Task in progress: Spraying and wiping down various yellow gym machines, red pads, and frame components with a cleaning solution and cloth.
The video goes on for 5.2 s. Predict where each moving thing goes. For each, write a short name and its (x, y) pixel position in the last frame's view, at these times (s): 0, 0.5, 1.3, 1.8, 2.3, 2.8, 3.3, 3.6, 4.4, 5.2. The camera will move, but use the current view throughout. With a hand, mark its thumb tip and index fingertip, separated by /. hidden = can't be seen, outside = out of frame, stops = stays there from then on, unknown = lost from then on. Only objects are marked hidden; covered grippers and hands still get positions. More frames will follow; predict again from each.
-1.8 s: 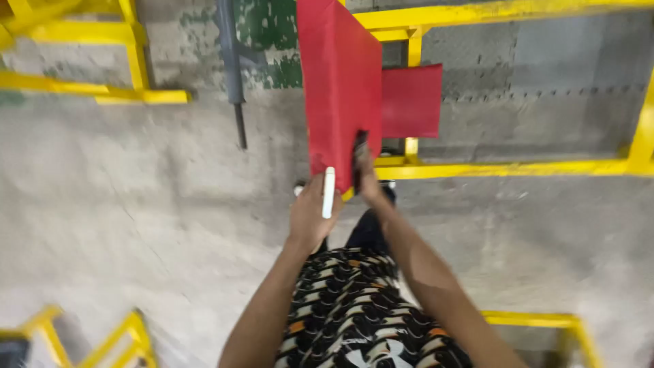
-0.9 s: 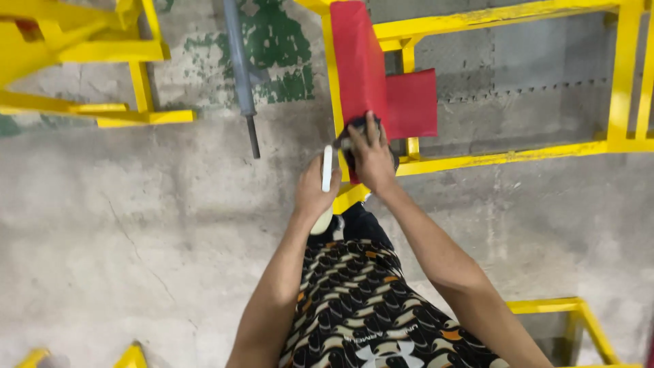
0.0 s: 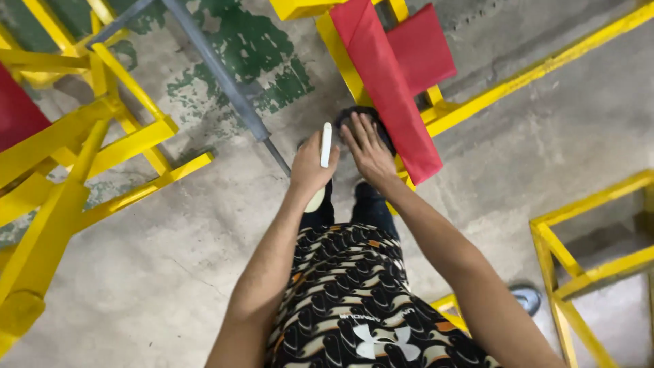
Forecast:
white spray bottle: (322, 162) (333, 158) (283, 139) (279, 135) (277, 130) (297, 115) (298, 117) (299, 122) (319, 135) (315, 125)
dark grey cleaning cloth: (365, 130) (377, 152) (365, 120) (351, 93) (318, 33) (323, 83) (343, 81) (332, 55) (362, 111) (354, 85)
left hand: (336, 147)/(326, 140) (348, 148)/(340, 130) (295, 126)/(286, 121) (289, 121)/(280, 109) (286, 116)/(277, 107) (302, 106)/(295, 96) (303, 109)/(297, 101) (305, 114)/(298, 103) (326, 129)/(321, 118) (320, 118)/(315, 108)
right hand: (357, 147)/(347, 122) (369, 166)/(370, 138) (352, 131)/(347, 104) (353, 111)/(339, 86) (324, 58)/(305, 29) (320, 91)/(318, 74) (344, 88)/(340, 70) (340, 72)/(331, 48) (365, 126)/(362, 104) (355, 99)/(351, 74)

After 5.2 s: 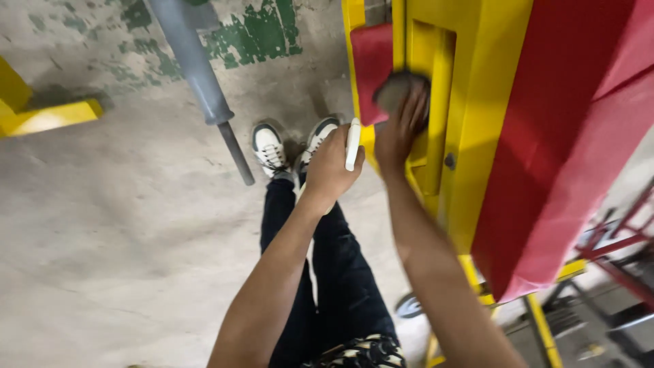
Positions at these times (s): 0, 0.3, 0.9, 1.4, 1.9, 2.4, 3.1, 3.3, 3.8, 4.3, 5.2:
white spray bottle: (347, 157) (359, 153) (351, 169) (355, 172) (345, 167) (363, 194) (373, 268) (355, 304) (330, 333) (518, 235) outside
dark grey cleaning cloth: (403, 97) (402, 91) (405, 119) (398, 130) (421, 93) (410, 102) (389, 172) (369, 187) (432, 194) outside outside
left hand: (361, 150)/(354, 128) (379, 147)/(371, 122) (376, 161)/(368, 133) (381, 161)/(371, 138) (371, 154)/(355, 129) (389, 184)/(376, 159) (408, 249)/(383, 212) (396, 281)/(371, 245) (386, 304)/(338, 240) (649, 189)/(575, 79) outside
right hand: (395, 117)/(406, 80) (393, 103)/(411, 70) (392, 116)/(420, 95) (389, 123)/(400, 88) (411, 123)/(419, 81) (404, 128)/(418, 90) (378, 187)/(381, 156) (390, 210)/(385, 169) (449, 218)/(442, 172) outside outside

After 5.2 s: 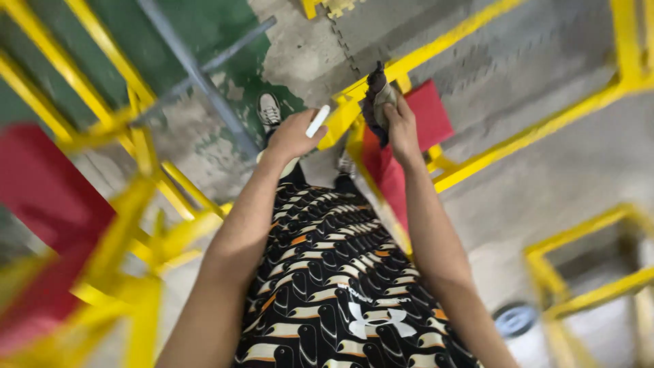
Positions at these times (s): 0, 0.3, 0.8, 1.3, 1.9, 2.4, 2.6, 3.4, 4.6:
white spray bottle: (307, 133) (296, 104) (293, 102) (305, 86) (330, 64) (324, 44) (320, 53) (285, 81) (303, 89)
dark grey cleaning cloth: (379, 102) (371, 110) (372, 126) (342, 115) (325, 132) (329, 124) (319, 133) (332, 133) (310, 123)
left hand: (326, 130)/(320, 116) (315, 111)/(310, 104) (309, 116)/(311, 115) (319, 94)/(321, 89) (341, 79)/(346, 78) (328, 61)/(336, 64) (324, 72)/(331, 75) (289, 102)/(297, 100) (311, 107)/(319, 106)
right hand: (388, 105)/(386, 89) (380, 110)/(380, 106) (379, 133)/(381, 133) (326, 117)/(340, 103) (310, 127)/(333, 118) (311, 112)/(335, 108) (306, 115)/(330, 115) (328, 138)/(338, 140) (318, 141)/(326, 131)

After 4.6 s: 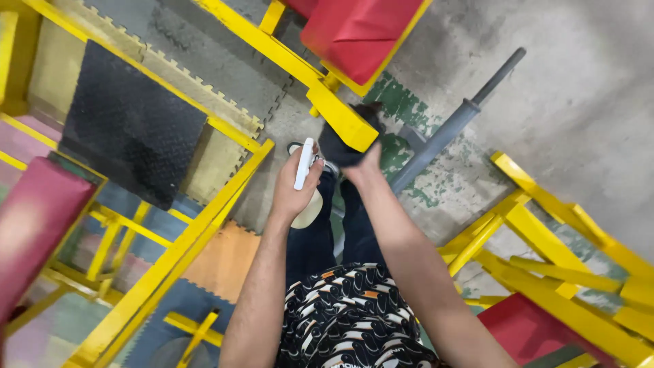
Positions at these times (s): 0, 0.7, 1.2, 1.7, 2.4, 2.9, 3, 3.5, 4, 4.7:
white spray bottle: (305, 180) (263, 170) (253, 155) (265, 149) (277, 136) (274, 138) (273, 134) (253, 117) (256, 114) (254, 109)
dark grey cleaning cloth: (347, 139) (285, 133) (313, 97) (331, 82) (326, 90) (334, 90) (328, 84) (314, 69) (277, 40) (250, 28)
left hand: (321, 163)/(318, 151) (269, 154)/(264, 145) (259, 140)/(253, 130) (268, 134)/(267, 127) (278, 123)/(274, 118) (274, 128)/(271, 124) (274, 125)/(271, 122) (252, 106)/(249, 103) (254, 105)/(251, 101) (252, 94)/(247, 90)
right hand: (366, 118)/(349, 115) (298, 147)/(292, 122) (300, 116)/(304, 104) (318, 94)/(323, 80) (319, 107)/(313, 96) (331, 101)/(324, 90) (324, 98)/(320, 88) (309, 87)/(312, 79) (277, 52)/(273, 44) (252, 52)/(250, 41)

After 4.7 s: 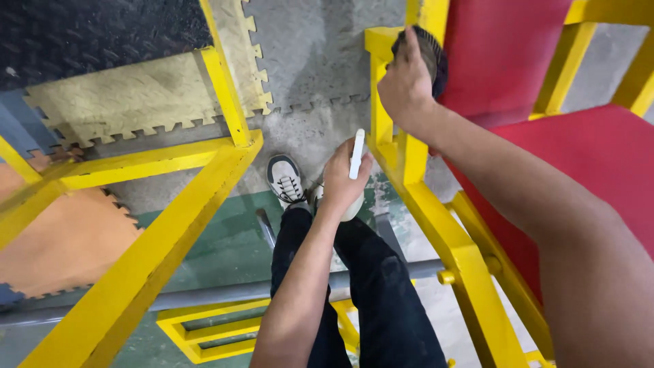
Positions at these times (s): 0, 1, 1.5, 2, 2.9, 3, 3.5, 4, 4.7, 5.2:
white spray bottle: (350, 172) (373, 192) (389, 192) (428, 148) (457, 51) (459, 58) (470, 39) (504, 22) outside outside
dark grey cleaning cloth: (424, 61) (421, 134) (413, 107) (412, 113) (427, 14) (421, 27) (414, 47) (424, 35) (423, 30) (507, 14)
left hand: (368, 155)/(360, 138) (391, 171)/(381, 158) (410, 173)/(399, 157) (458, 129)/(444, 106) (491, 40)/(476, 28) (490, 51)/(474, 42) (492, 45)/(476, 27) (525, 36)/(511, 20) outside outside
right hand: (396, 86)/(401, 66) (399, 161)/(446, 125) (413, 109)/(428, 80) (417, 104)/(428, 87) (444, 11)/(436, 11) (436, 20)/(421, 27) (419, 56)/(410, 48) (416, 40)/(415, 26) (414, 55)/(416, 27) (480, 19)/outside

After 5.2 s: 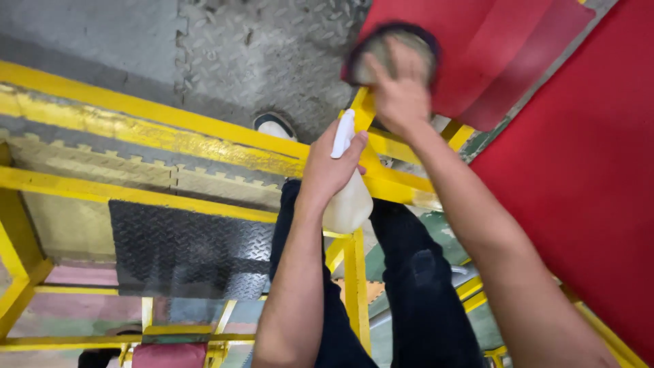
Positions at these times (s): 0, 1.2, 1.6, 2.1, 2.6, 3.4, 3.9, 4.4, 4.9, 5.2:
white spray bottle: (345, 176) (377, 151) (359, 147) (340, 167) (335, 258) (241, 280) (199, 289) (115, 313) (53, 313) outside
dark grey cleaning cloth: (393, 58) (445, 107) (386, 93) (349, 78) (356, 167) (231, 158) (164, 130) (250, 147) (58, 127) (21, 81)
left hand: (365, 133)/(355, 125) (403, 117)/(390, 114) (380, 116)/(361, 106) (362, 133)/(340, 125) (334, 231)/(329, 226) (232, 253)/(225, 244) (191, 262)/(188, 251) (97, 287)/(100, 274) (27, 286)/(28, 271) outside
right hand: (377, 90)/(365, 56) (448, 99)/(440, 91) (426, 98)/(428, 98) (355, 77)/(353, 70) (363, 177)/(349, 149) (246, 171)/(227, 136) (178, 154)/(152, 103) (236, 152)/(252, 125) (105, 159)/(36, 119) (14, 83)/(9, 33)

